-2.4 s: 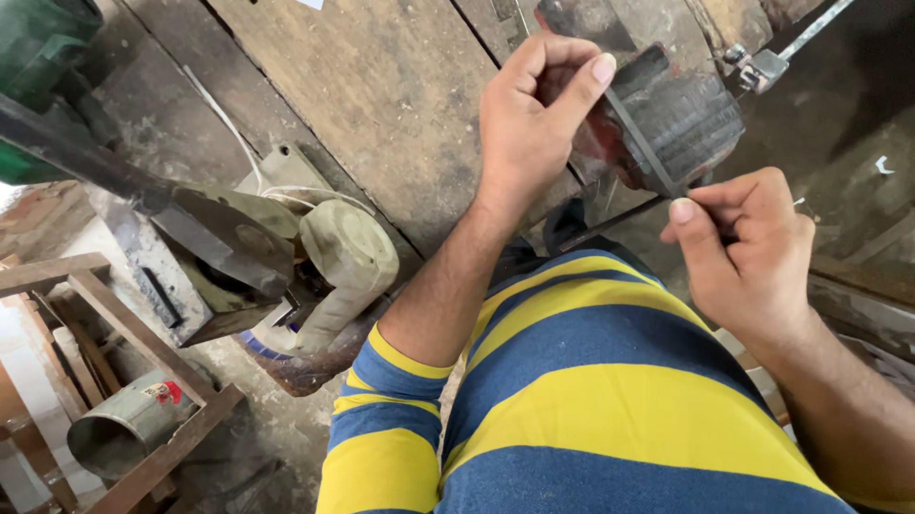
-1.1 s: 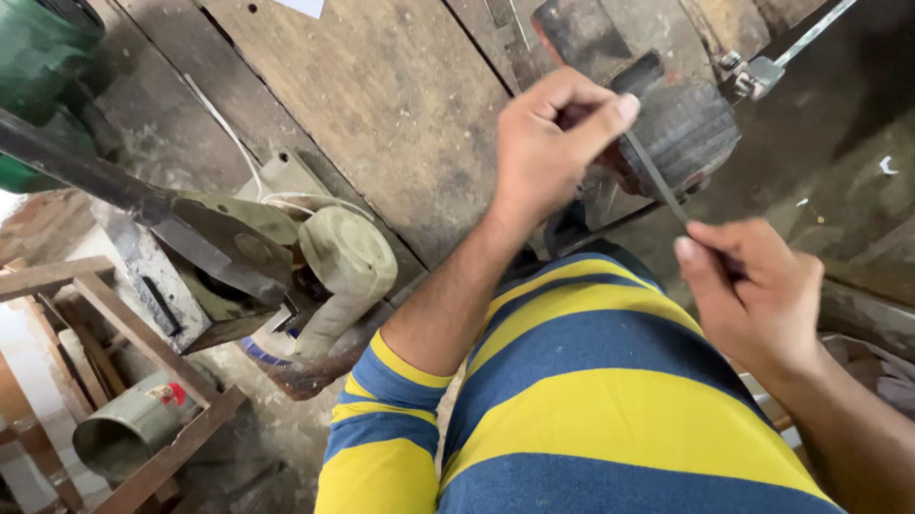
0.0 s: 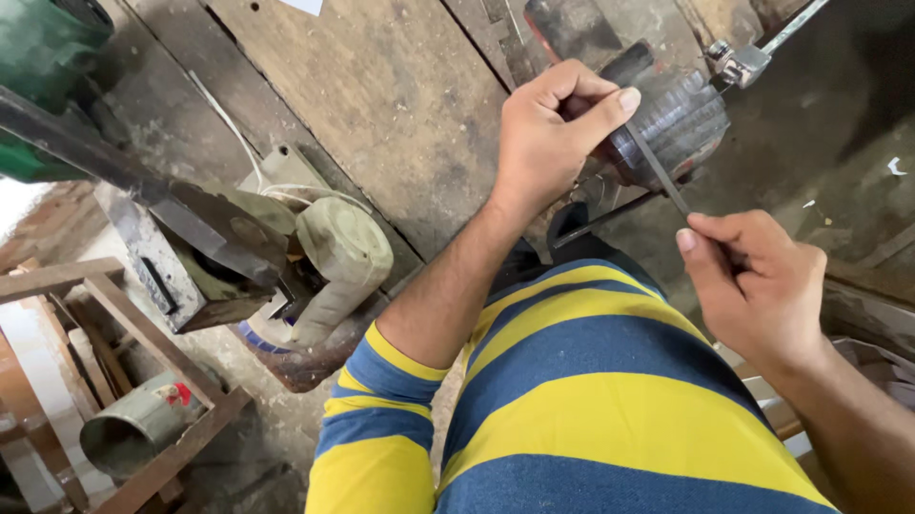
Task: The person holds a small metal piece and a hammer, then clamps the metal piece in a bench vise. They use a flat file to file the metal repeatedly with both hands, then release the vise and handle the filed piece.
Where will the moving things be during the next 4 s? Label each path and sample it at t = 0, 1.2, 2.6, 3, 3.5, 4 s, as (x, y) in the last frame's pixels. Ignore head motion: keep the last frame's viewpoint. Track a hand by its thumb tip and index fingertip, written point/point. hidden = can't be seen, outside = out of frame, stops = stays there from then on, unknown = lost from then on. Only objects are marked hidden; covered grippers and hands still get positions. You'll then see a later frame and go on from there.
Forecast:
flat metal file: (655, 166) (658, 145) (666, 160) (664, 157) (640, 117) (654, 138)
left hand: (624, 90)/(611, 100) (625, 85)/(611, 95) (640, 83)/(622, 96) (635, 74)/(615, 88) (616, 50)/(602, 60) (629, 61)/(609, 74)
right hand: (678, 219)/(689, 212) (694, 224)/(703, 217) (688, 214)/(702, 208) (680, 206)/(696, 202) (679, 197)/(691, 190) (683, 199)/(697, 192)

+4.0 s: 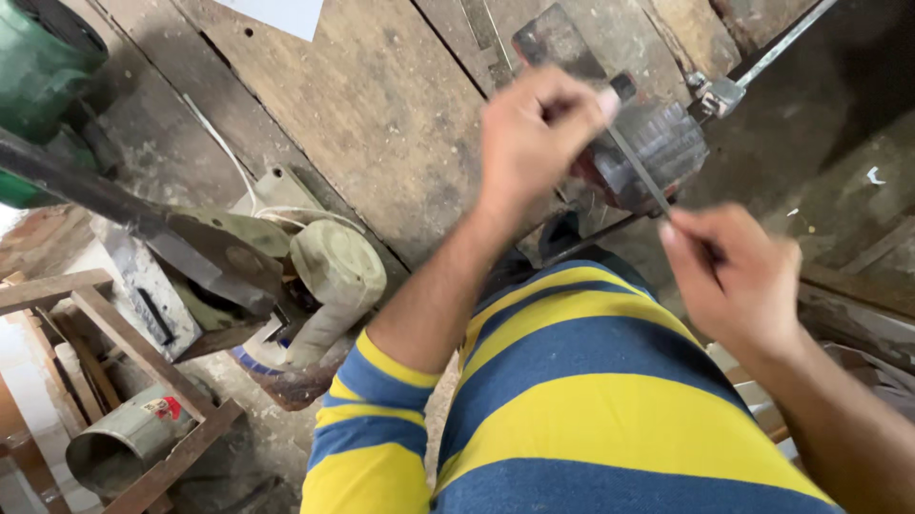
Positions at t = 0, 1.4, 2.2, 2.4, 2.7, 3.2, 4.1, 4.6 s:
flat metal file: (638, 167) (610, 118) (662, 185) (638, 151) (658, 176) (649, 155) (639, 123) (627, 116)
left hand: (612, 94)/(594, 106) (588, 52)/(568, 66) (636, 118)/(609, 124) (623, 77)/(603, 92) (631, 105)/(611, 116) (625, 88)/(598, 102) (601, 55)/(579, 65) (612, 58)/(585, 72)
right hand: (666, 224)/(679, 218) (651, 189)/(663, 184) (693, 250)/(705, 244) (670, 212)/(683, 208) (679, 231)/(695, 229) (685, 220)/(695, 214) (676, 195)/(685, 194) (667, 193)/(678, 191)

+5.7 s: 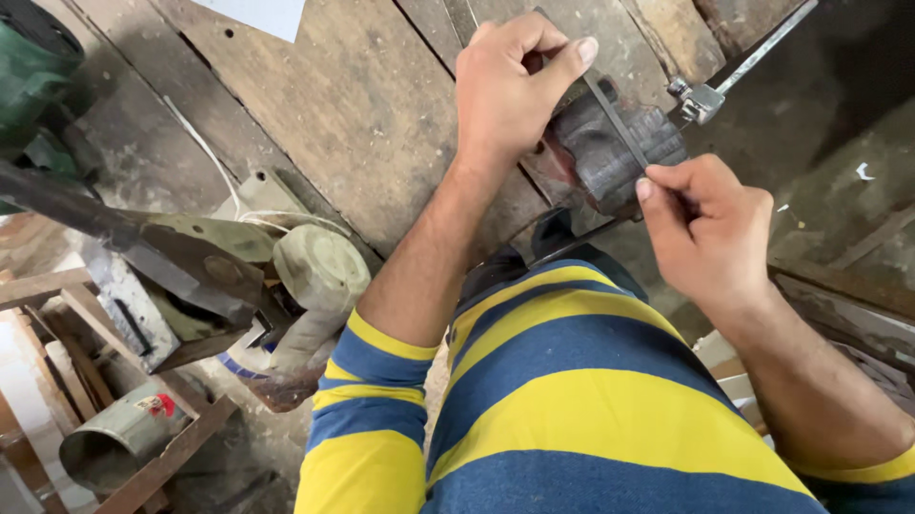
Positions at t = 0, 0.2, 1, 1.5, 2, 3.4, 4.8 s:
flat metal file: (615, 120) (648, 171) (625, 130) (611, 111) (646, 151) (652, 155) (632, 105)
left hand: (603, 56)/(576, 72) (626, 98)/(598, 106) (604, 64)/(582, 73) (586, 43)/(564, 53) (626, 81)/(596, 92) (633, 95)/(603, 105) (624, 41)/(589, 60)
right hand: (651, 196)/(662, 193) (670, 219)/(680, 215) (657, 195)/(669, 191) (650, 181)/(662, 179) (674, 206)/(684, 202) (686, 228)/(696, 222) (664, 182)/(676, 183)

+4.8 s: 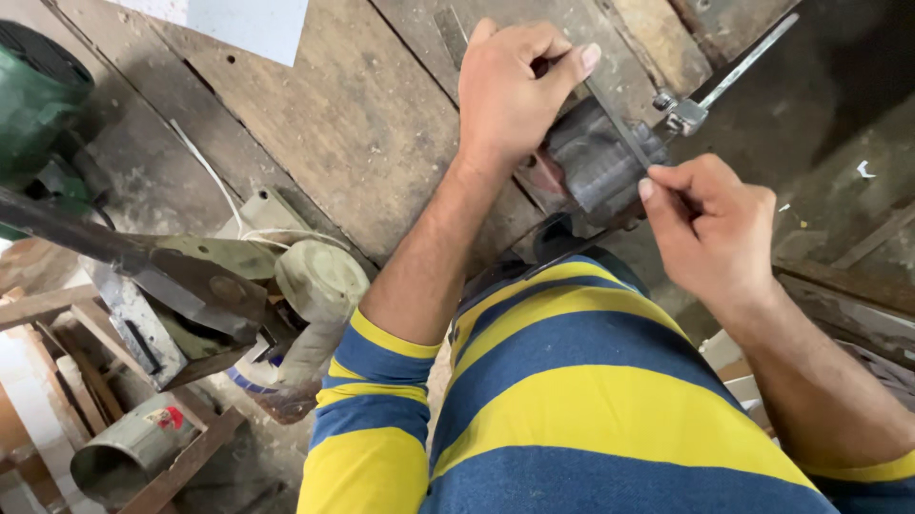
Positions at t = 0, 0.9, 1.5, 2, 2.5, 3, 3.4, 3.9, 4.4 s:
flat metal file: (618, 121) (662, 170) (665, 184) (636, 146) (657, 166) (655, 163) (636, 124) (648, 145) (642, 112)
left hand: (607, 62)/(574, 80) (640, 105)/(606, 113) (639, 120)/(607, 125) (619, 82)/(582, 98) (632, 97)/(600, 108) (639, 95)/(603, 104) (615, 65)/(579, 71) (630, 79)/(595, 87) (610, 43)/(577, 52)
right hand: (652, 195)/(664, 195) (689, 230)/(699, 230) (689, 237)/(700, 230) (666, 201)/(678, 202) (685, 217)/(695, 212) (677, 210)/(691, 211) (669, 193)/(680, 191) (677, 206)/(689, 202) (674, 178)/(684, 178)

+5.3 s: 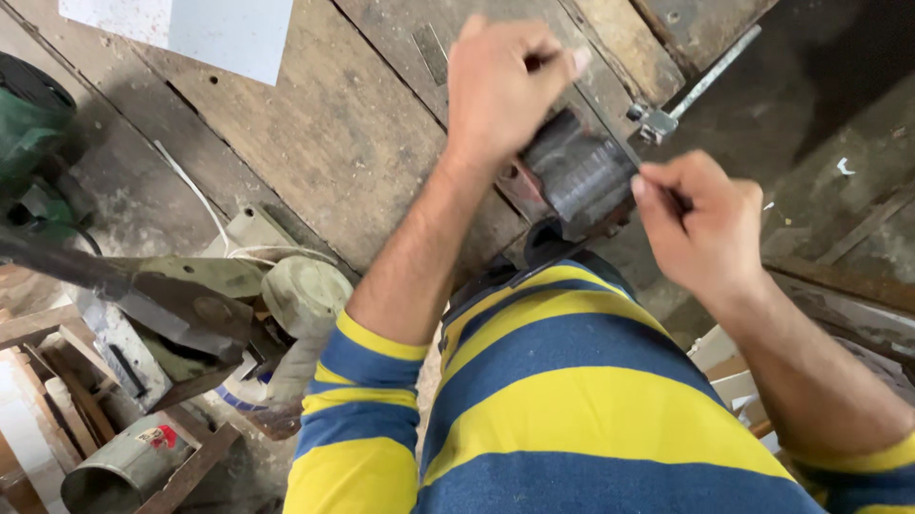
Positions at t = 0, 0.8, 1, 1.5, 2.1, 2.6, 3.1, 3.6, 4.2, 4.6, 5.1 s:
flat metal file: (608, 127) (620, 139) (633, 154) (664, 129) (650, 163) (635, 144) (654, 153) (637, 141) (642, 148) (647, 146) (768, 49)
left hand: (593, 65)/(560, 77) (604, 66)/(569, 85) (617, 92)/(583, 103) (644, 10)/(632, 34) outside/(703, 50) outside/(691, 66) outside/(689, 51) outside/(702, 51) outside/(702, 40) outside/(704, 37) (678, 3)/(684, 20)
right hand: (646, 190)/(655, 188) (652, 194)/(663, 194) (663, 211)/(672, 207) (696, 217)/(708, 191) (683, 230)/(680, 202) (681, 224)/(674, 200) (688, 232)/(689, 205) (685, 225)/(680, 201) (683, 218)/(679, 191) (689, 222)/(690, 195) (800, 116)/(830, 84)

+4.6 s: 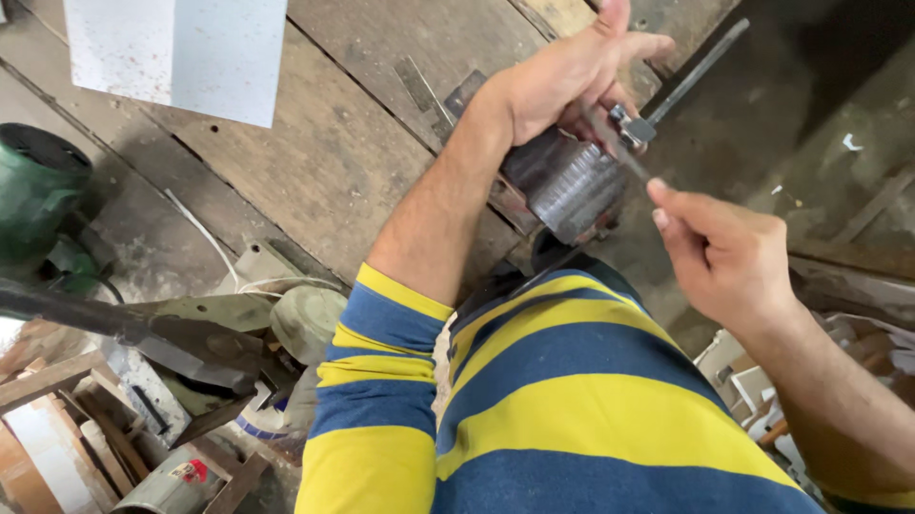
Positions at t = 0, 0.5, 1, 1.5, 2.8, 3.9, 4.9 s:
flat metal file: (623, 153) (716, 59) (675, 3) (624, 33) stops
long metal strip with small clamp block: (666, 104) (666, 104) (666, 104) (666, 104) (638, 127) hidden (652, 139)
vise handle rod: (550, 268) (550, 268) (550, 268) (550, 268) (569, 260) (577, 253) (636, 246)
left hand: outside/(668, 44) (630, 20)/(646, 31) (484, 158)/(484, 146) (444, 212)/(439, 200) (663, 99)/(631, 135) unknown
right hand: (672, 221)/(668, 196) (763, 112)/(786, 80) outside outside (520, 279)/(519, 266) (543, 235)/(539, 250) (642, 196)/(668, 176)

